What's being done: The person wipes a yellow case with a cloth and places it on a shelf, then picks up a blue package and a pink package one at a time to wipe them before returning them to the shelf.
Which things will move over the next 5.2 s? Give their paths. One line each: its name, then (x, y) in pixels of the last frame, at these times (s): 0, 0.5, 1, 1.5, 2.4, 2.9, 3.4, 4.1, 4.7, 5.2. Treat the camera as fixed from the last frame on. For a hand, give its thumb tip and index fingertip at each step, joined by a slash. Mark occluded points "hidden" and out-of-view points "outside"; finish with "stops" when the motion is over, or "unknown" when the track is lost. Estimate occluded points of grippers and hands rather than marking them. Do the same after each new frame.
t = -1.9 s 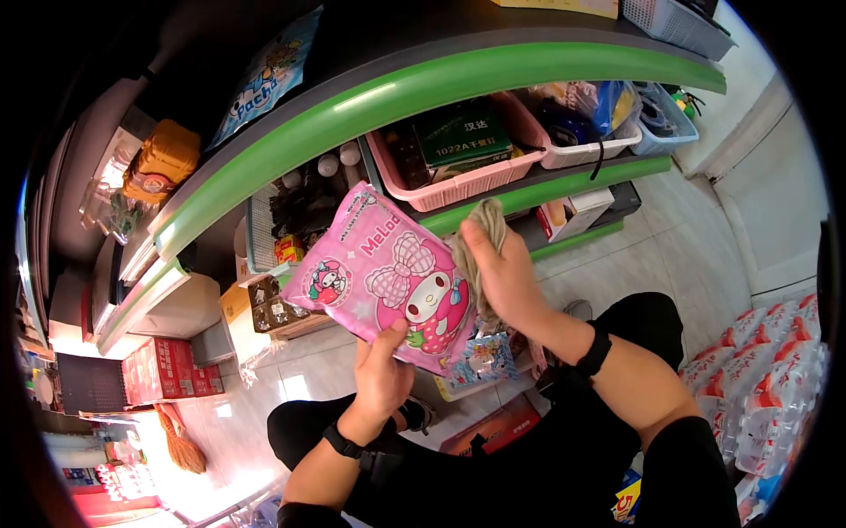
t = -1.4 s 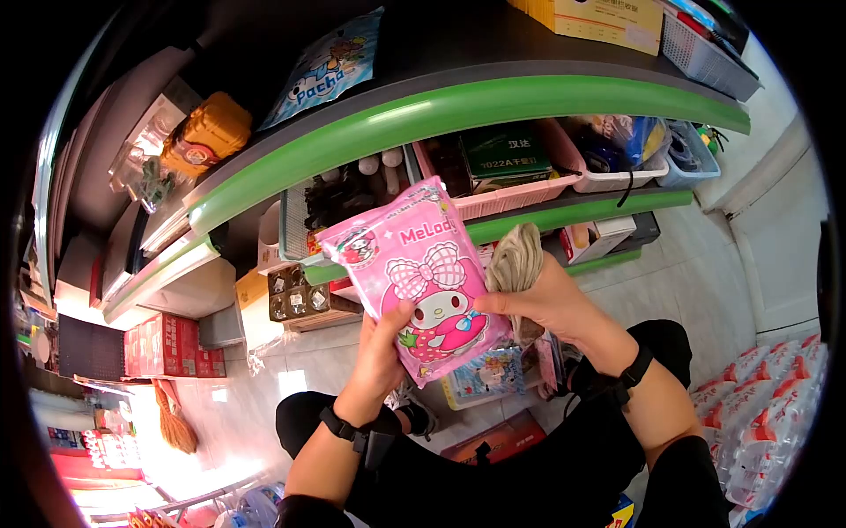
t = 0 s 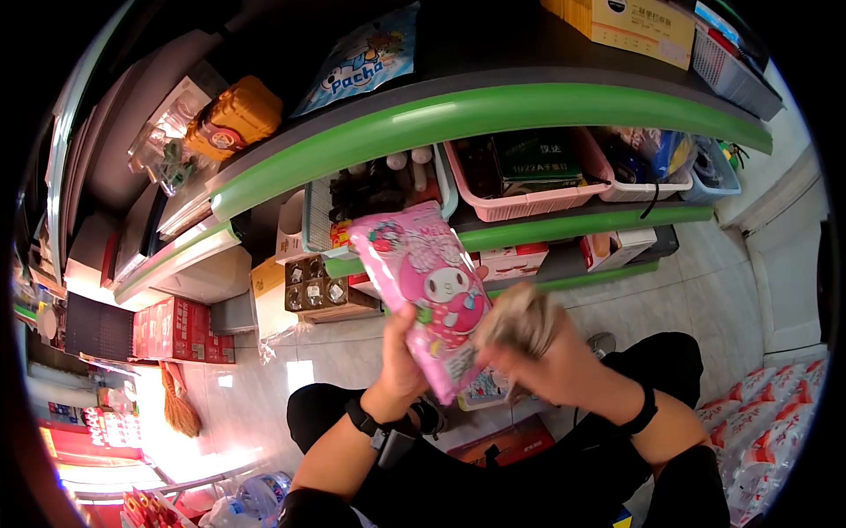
pink Melody package: (430, 297) (459, 298) (474, 304) (482, 337) (467, 314) (459, 301) (489, 355) (480, 327) (462, 321) (433, 298)
beige cloth: (518, 323) (455, 362) (452, 381) (513, 265) (588, 237) (442, 381) (505, 283) (519, 262) (519, 262) (449, 382)
left hand: (406, 301)/(456, 264) (401, 289)/(478, 283) (408, 287)/(487, 286) (440, 305)/(503, 310) (399, 285)/(486, 284) (420, 291)/(476, 282) (457, 318)/(498, 311) (422, 309)/(487, 308) (403, 329)/(456, 286) (373, 297)/(412, 266)
right hand: (484, 356)/(495, 337) (453, 401)/(457, 302) (467, 391)/(465, 343) (508, 277)/(535, 237) (572, 237)/(611, 208) (453, 411)/(427, 368) (507, 310)/(507, 256) (519, 285)/(526, 238) (522, 283)/(534, 245) (465, 401)/(455, 370)

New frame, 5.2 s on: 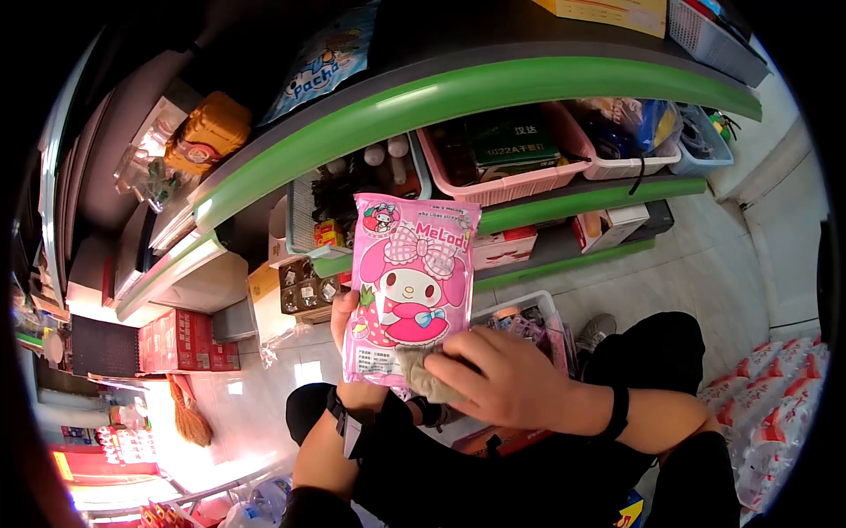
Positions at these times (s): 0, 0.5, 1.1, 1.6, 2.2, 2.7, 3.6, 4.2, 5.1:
pink Melody package: (412, 290) (442, 308) (441, 301) (447, 314) (433, 302) (422, 304) (458, 315) (485, 360) (477, 329)
beige cloth: (430, 374) (489, 275) (414, 404) (494, 281) (411, 433) (451, 307) (533, 253) (492, 286) (492, 285)
left hand: (352, 293)/(390, 260) (393, 303)/(446, 282) (403, 288)/(459, 282) (415, 291)/(464, 282) (391, 288)/(451, 273) (371, 285)/(422, 261) (420, 319)/(468, 298) (481, 377)/(468, 294) (481, 344)/(469, 287)
right hand: (449, 393)/(434, 362) (485, 285)/(493, 247) (433, 421)/(410, 392) (486, 304)/(503, 249) (427, 456)/(405, 423) (463, 332)/(464, 285) (505, 297)/(520, 221) (498, 308)/(488, 250) (502, 290)/(501, 248)

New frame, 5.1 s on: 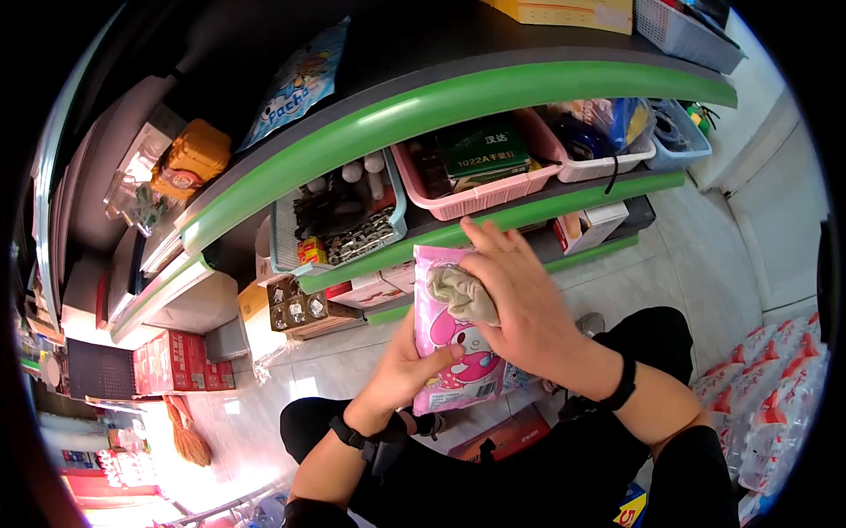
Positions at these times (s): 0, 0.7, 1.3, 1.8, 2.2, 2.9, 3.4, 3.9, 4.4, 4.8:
pink Melody package: (456, 337) (446, 317) (462, 329) (444, 323) (468, 347) (394, 284) (450, 261) (445, 259) (292, 158) (303, 37)
beige cloth: (463, 293) (569, 189) (517, 227) (462, 303) (457, 290) (523, 351) (499, 364) (513, 348) (513, 346) (521, 337)
left hand: (460, 351)/(446, 296) (438, 346)/(423, 290) (459, 364)/(439, 301) (449, 342)/(423, 277) (476, 372)/(469, 307) (348, 295)/(368, 267) (375, 306)/(333, 247) (396, 324)/(394, 286) (237, 247)/(261, 213) (251, 31)/(269, 42)
right hand: (474, 297)/(469, 257) (547, 185)/(550, 168) (506, 219)/(519, 202) (474, 309)/(463, 272) (464, 303)/(463, 259) (515, 313)/(478, 271) (466, 312)/(455, 293) (478, 311)/(457, 284) (475, 301)/(464, 299) (488, 291)/(482, 290)

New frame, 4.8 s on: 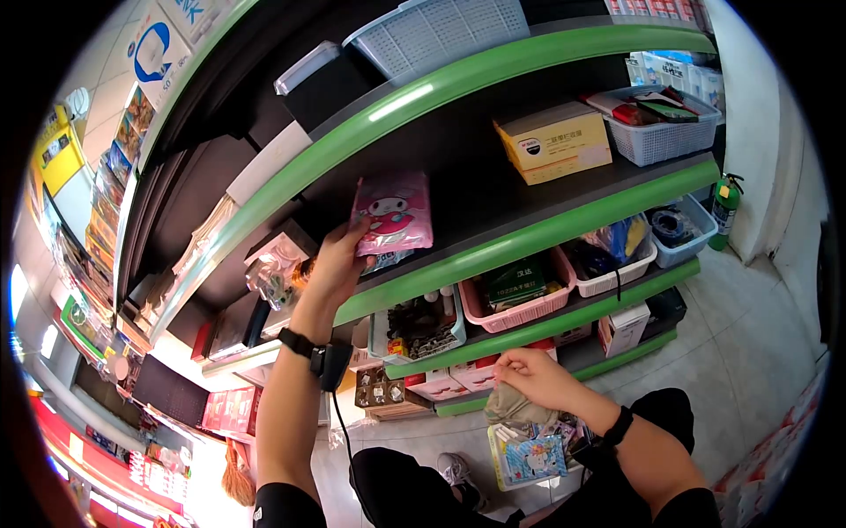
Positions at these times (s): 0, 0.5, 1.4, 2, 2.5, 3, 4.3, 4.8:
pink Melody package: (393, 214) (442, 207) (439, 220) stops
beige cloth: (520, 405) (523, 408) (524, 382) (473, 378) (478, 379) (509, 385) (560, 355) (555, 355)
blue striped Pacha package: (531, 457) (531, 457) (531, 457) (531, 457) (531, 457) (531, 457) (544, 459) (485, 378)
left hand: (365, 218)/(375, 222) (420, 208)/(427, 213) (507, 381)/(508, 361) (426, 359)/(434, 353) (429, 356)/(436, 354) (513, 412)/(518, 385) (536, 458)/(546, 449) (439, 363)/(453, 352)
right hand: (497, 373)/(497, 374) (504, 373)/(503, 374) (511, 380)/(508, 361) (511, 354)/(496, 344) (517, 363)/(506, 366) (517, 362)/(508, 370) (559, 336)/(546, 326) (548, 334)/(534, 326)

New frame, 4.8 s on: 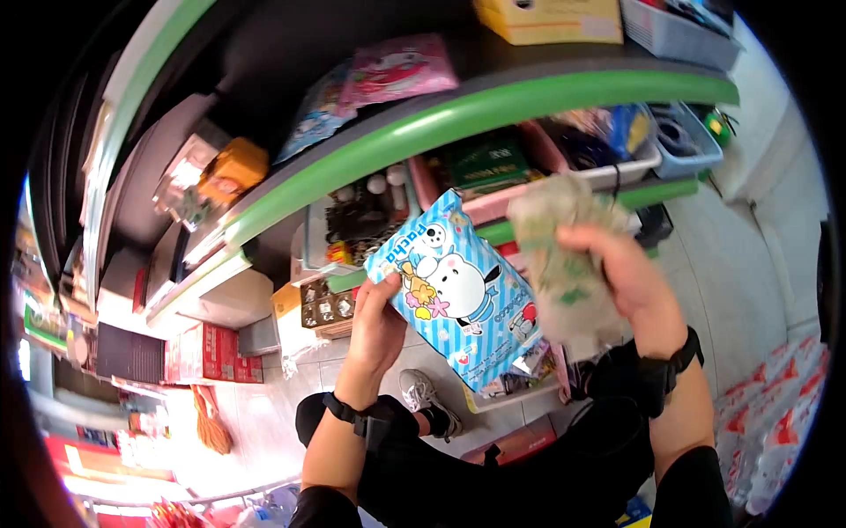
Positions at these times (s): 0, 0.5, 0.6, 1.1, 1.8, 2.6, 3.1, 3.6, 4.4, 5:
beige cloth: (568, 264) (439, 320) (437, 313) (410, 367) (426, 298) (448, 250) (403, 344) (419, 321) (513, 221) (459, 275)
blue striped Pacha package: (456, 290) (388, 298) (379, 291) (394, 314) (427, 295) (459, 328) (436, 293) (442, 296) (471, 320) (469, 342)
left hand: (393, 274)/(412, 257) (357, 281)/(407, 259) (351, 271)/(405, 248) (393, 284)/(425, 270) (390, 286)/(451, 275) (451, 315)/(483, 306) (429, 307)/(461, 295) (422, 313)/(465, 306) (430, 297)/(493, 301) (434, 303)/(495, 313)
right hand: (559, 232)/(534, 220) (433, 306)/(425, 286) (428, 300)/(424, 281) (429, 374)/(404, 346) (429, 333)/(432, 289) (460, 277)/(464, 253) (428, 355)/(420, 340) (443, 344)/(436, 320) (506, 214)/(519, 207) (466, 303)/(473, 266)

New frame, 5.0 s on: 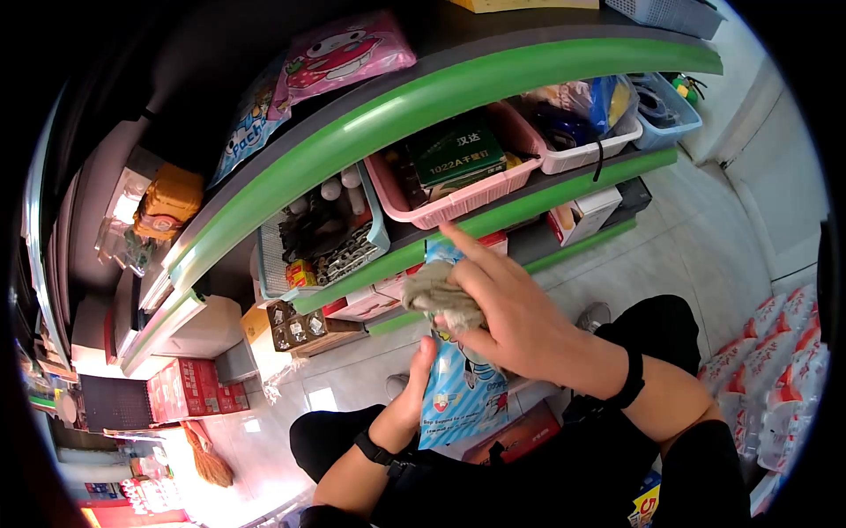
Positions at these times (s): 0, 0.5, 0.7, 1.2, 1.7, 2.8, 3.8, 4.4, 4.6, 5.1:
beige cloth: (443, 294) (487, 268) (491, 267) (433, 308) (503, 230) (529, 215) (472, 285) (495, 258) (523, 221) (483, 258)
blue striped Pacha package: (463, 363) (477, 369) (483, 362) (469, 371) (480, 349) (420, 319) (389, 305) (430, 306) (429, 302) (443, 311)
left hand: (418, 331)/(485, 323) (456, 353)/(504, 364) (471, 363)/(493, 339) (459, 365)/(448, 301) (465, 386)/(464, 308) (398, 349)/(406, 298) (382, 339)/(394, 288) (461, 347)/(453, 310) (449, 348)/(444, 308) (468, 362)/(472, 336)
right hand: (456, 326)/(459, 282) (478, 265)/(492, 250) (477, 260)/(490, 242) (451, 322)/(458, 283) (491, 225)/(511, 207) (527, 191)/(515, 182) (470, 258)/(451, 249) (472, 245)/(495, 245) (509, 203)/(515, 201) (468, 264)/(481, 242)

